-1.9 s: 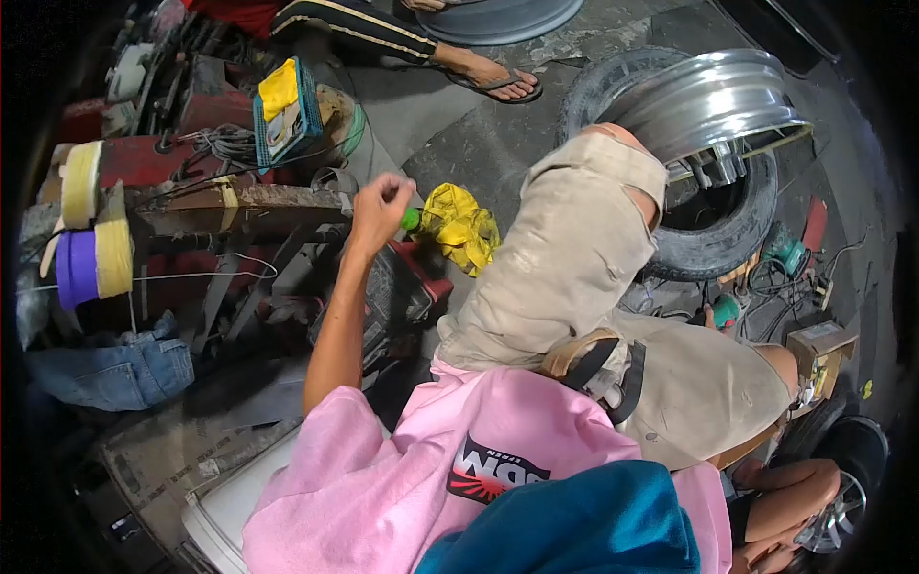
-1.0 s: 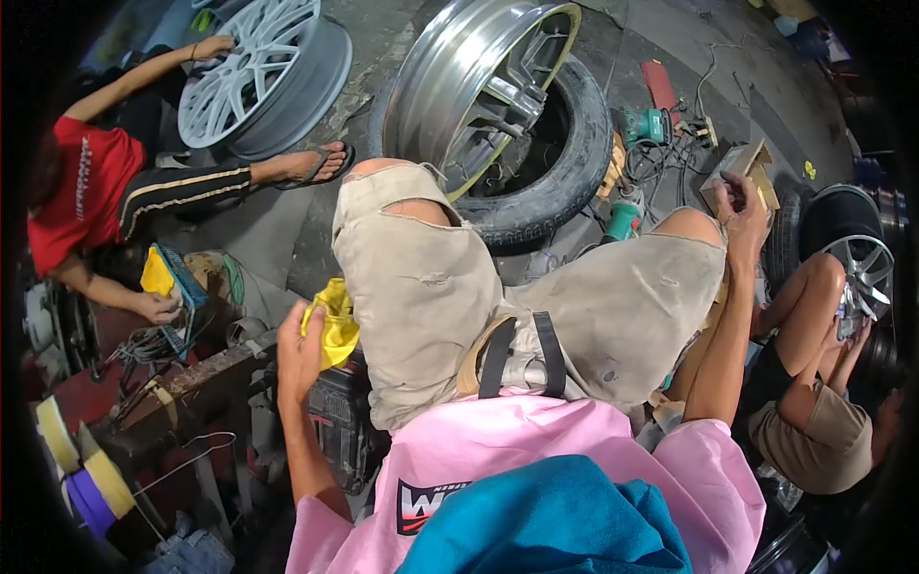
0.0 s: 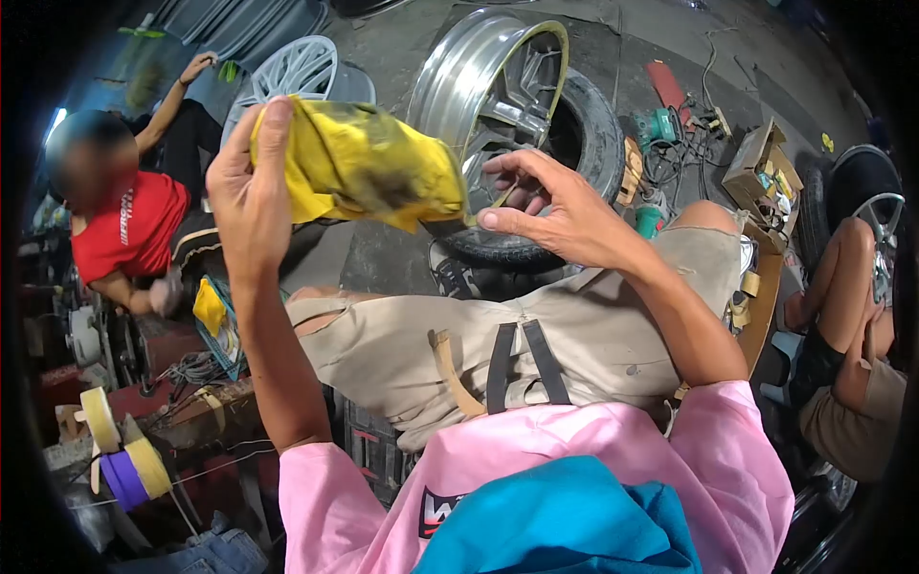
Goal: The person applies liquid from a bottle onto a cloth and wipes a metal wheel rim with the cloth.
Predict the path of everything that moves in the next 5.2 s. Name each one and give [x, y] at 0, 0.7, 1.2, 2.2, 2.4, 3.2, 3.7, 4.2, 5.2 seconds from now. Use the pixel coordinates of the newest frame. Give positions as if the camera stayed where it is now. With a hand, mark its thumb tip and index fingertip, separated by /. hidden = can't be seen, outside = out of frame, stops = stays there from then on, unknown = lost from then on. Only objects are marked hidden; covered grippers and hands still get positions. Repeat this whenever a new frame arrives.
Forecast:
stained yellow cloth: [366, 165] [397, 216] [649, 218] [575, 184] [551, 207] [647, 199] [624, 211] [620, 215] [600, 197]
green plastic bottle with black cap: [352, 351] [352, 351] [352, 356] [330, 193] [527, 216] [564, 200] [550, 210] stops
left hand: [279, 102]/[299, 105] [275, 167]/[300, 162] [357, 363]/[333, 358] [273, 204]/[255, 185] [519, 225]/[507, 179] [582, 214]/[563, 178] [570, 217]/[555, 189] [565, 226]/[549, 199] [567, 224]/[547, 195]
right hand: [486, 216]/[496, 185] [499, 258]/[493, 240] [783, 164]/[711, 112] [548, 237]/[560, 192] [521, 288]/[529, 217] [651, 199]/[641, 180] [634, 208]/[621, 204] [623, 210]/[604, 202] [595, 164]/[579, 170]

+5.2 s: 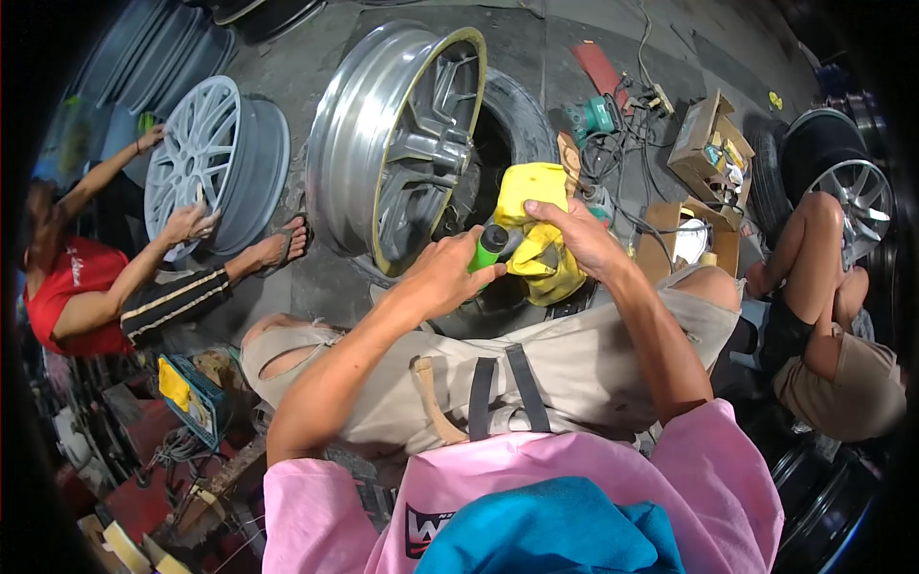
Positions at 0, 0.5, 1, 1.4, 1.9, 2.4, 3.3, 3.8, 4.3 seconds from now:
stained yellow cloth: [537, 227] [480, 175] [495, 183] [487, 172] [495, 181] [481, 179] [489, 187] [479, 174] [485, 175]
green plastic bottle with black cap: [484, 254] [502, 265] [500, 270] [507, 268] [505, 272] [510, 277] [506, 278] [522, 287] [527, 277]
left hand: [504, 271]/[478, 236] [508, 285]/[499, 246] [505, 290]/[496, 251] [513, 293]/[505, 249] [509, 295]/[502, 251] [515, 301]/[510, 250] [512, 304]/[505, 250] [522, 315]/[519, 267] [527, 307]/[524, 252]
right hand: [528, 201]/[511, 207] [486, 166]/[461, 144] [481, 135]/[472, 138] [495, 171]/[476, 156] [505, 164]/[484, 144] [493, 172]/[467, 149] [483, 171]/[473, 146] [479, 176]/[472, 157] [455, 139]/[460, 128]

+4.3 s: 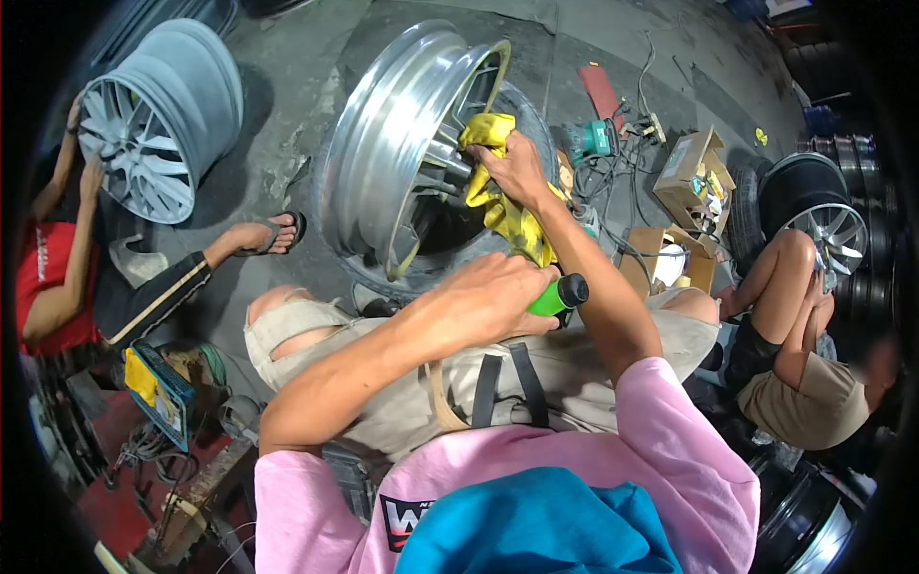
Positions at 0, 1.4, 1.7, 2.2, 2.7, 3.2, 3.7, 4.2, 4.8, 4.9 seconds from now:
stained yellow cloth: [497, 189] [501, 200] [507, 202] [492, 186] [489, 190] [578, 239] [596, 267] [602, 240] [639, 242] [637, 261]
green plastic bottle with black cap: [547, 298] [530, 294] [529, 292] [531, 299] [525, 304] [541, 281] [560, 273] [523, 236] [538, 224] [549, 235]
left hand: [548, 327]/[543, 274] [539, 323]/[529, 267] [535, 322]/[522, 268] [540, 328]/[528, 276] [543, 331]/[513, 290] [564, 307]/[551, 264] [594, 279]/[576, 261] [558, 217]/[542, 213] [579, 213]/[567, 196] [591, 223]/[572, 217]
right hand: [473, 150]/[477, 139] [465, 140]/[465, 122] [502, 170]/[493, 150] [468, 135]/[480, 140] [474, 153]/[477, 130] [570, 241]/[562, 240] [603, 241]/[586, 234] [635, 223]/[626, 232] [684, 191]/[671, 193] [676, 199]/[664, 207]

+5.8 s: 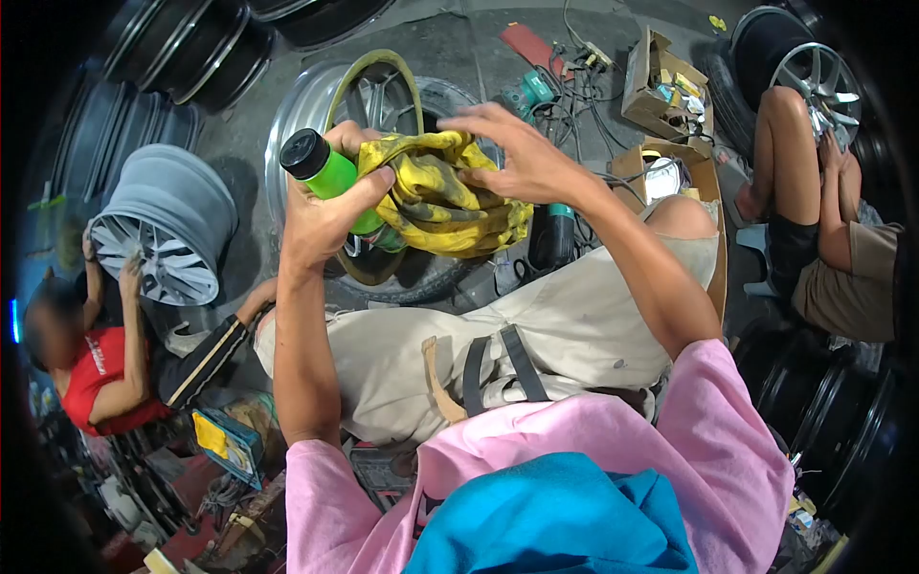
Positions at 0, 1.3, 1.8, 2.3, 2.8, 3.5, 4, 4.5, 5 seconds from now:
stained yellow cloth: [448, 194] [473, 149] [467, 181] [461, 230] [556, 152] [524, 202] [513, 216] [514, 212] [478, 186]
green plastic bottle with black cap: [342, 187] [370, 183] [382, 182] [388, 195] [454, 221] [427, 242] [426, 253] [428, 252] [444, 233]
left hand: [389, 176]/[367, 172] [413, 143]/[396, 155] [428, 165]/[396, 172] [421, 217]/[392, 211] [486, 239]/[474, 220] [451, 236]/[426, 238] [442, 254]/[420, 255] [452, 250]/[426, 255] [468, 230]/[444, 221]
right hand: [470, 169]/[448, 126] [525, 107]/[498, 108] [504, 214]/[515, 215] [476, 261]/[464, 229] [696, 67]/[647, 63] [504, 193]/[480, 176] [486, 212]/[473, 205] [491, 205]/[475, 198] [447, 143]/[439, 138]

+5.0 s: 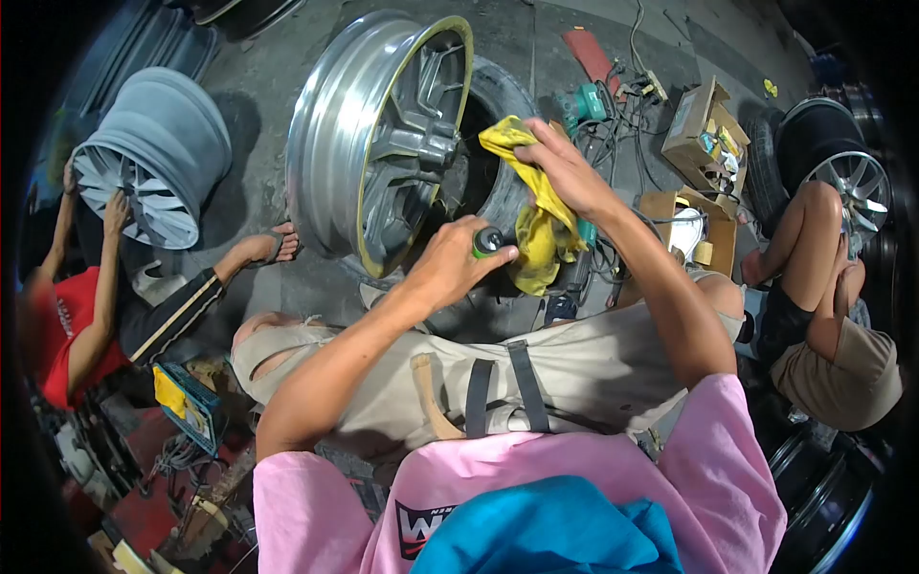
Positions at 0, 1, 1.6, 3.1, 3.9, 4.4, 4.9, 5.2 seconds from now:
stained yellow cloth: [537, 208] [522, 165] [522, 163] [524, 162] [533, 165] [522, 152] [523, 155] [509, 154]
green plastic bottle with black cap: [484, 247] [485, 262] [484, 268] [487, 275] stops
left hand: [515, 253]/[484, 230] [512, 274]/[493, 255] [507, 282]/[492, 260] [506, 290]/[492, 267] [507, 296]/[494, 265] stops
right hand: [518, 152]/[506, 140] [464, 96]/[447, 85] [466, 97]/[448, 84] [448, 103]/[431, 93] [469, 72]/[457, 56] [452, 90]/[438, 78] [477, 115]/[461, 104] [455, 100]/[443, 91]

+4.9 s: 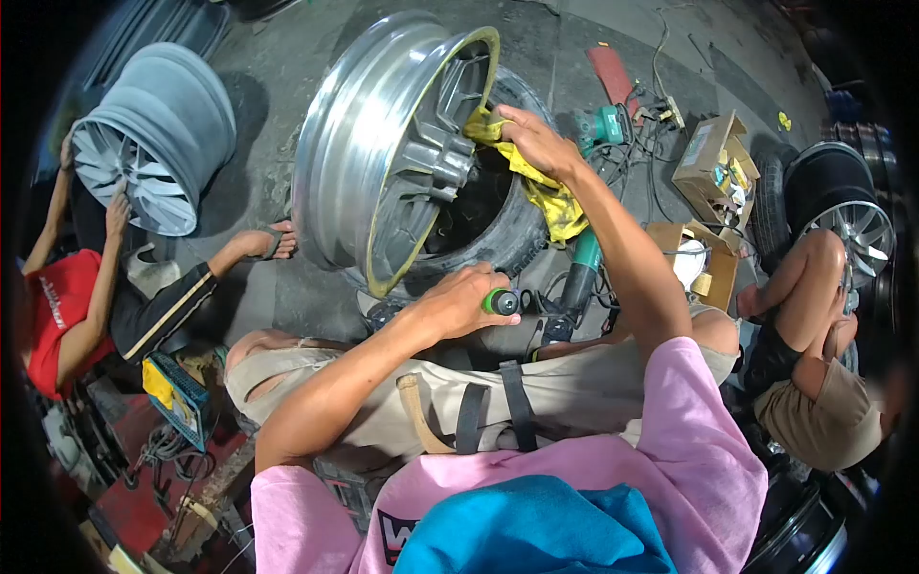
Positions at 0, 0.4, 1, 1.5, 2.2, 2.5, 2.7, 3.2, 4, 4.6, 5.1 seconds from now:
stained yellow cloth: [540, 181] [526, 178] [529, 183] [491, 185] [496, 185] [499, 185] [497, 185] [498, 198] [518, 199] [538, 208] [542, 206]
right hand: [498, 134]/[480, 119] [476, 116]/[463, 103] [486, 131]/[476, 106] [486, 185]/[477, 168] [476, 177]/[470, 159] [479, 187]/[475, 171] [489, 196]/[480, 176] [481, 175]/[473, 157] [488, 149]/[479, 130] [482, 155]/[482, 143] [489, 154]/[474, 138]

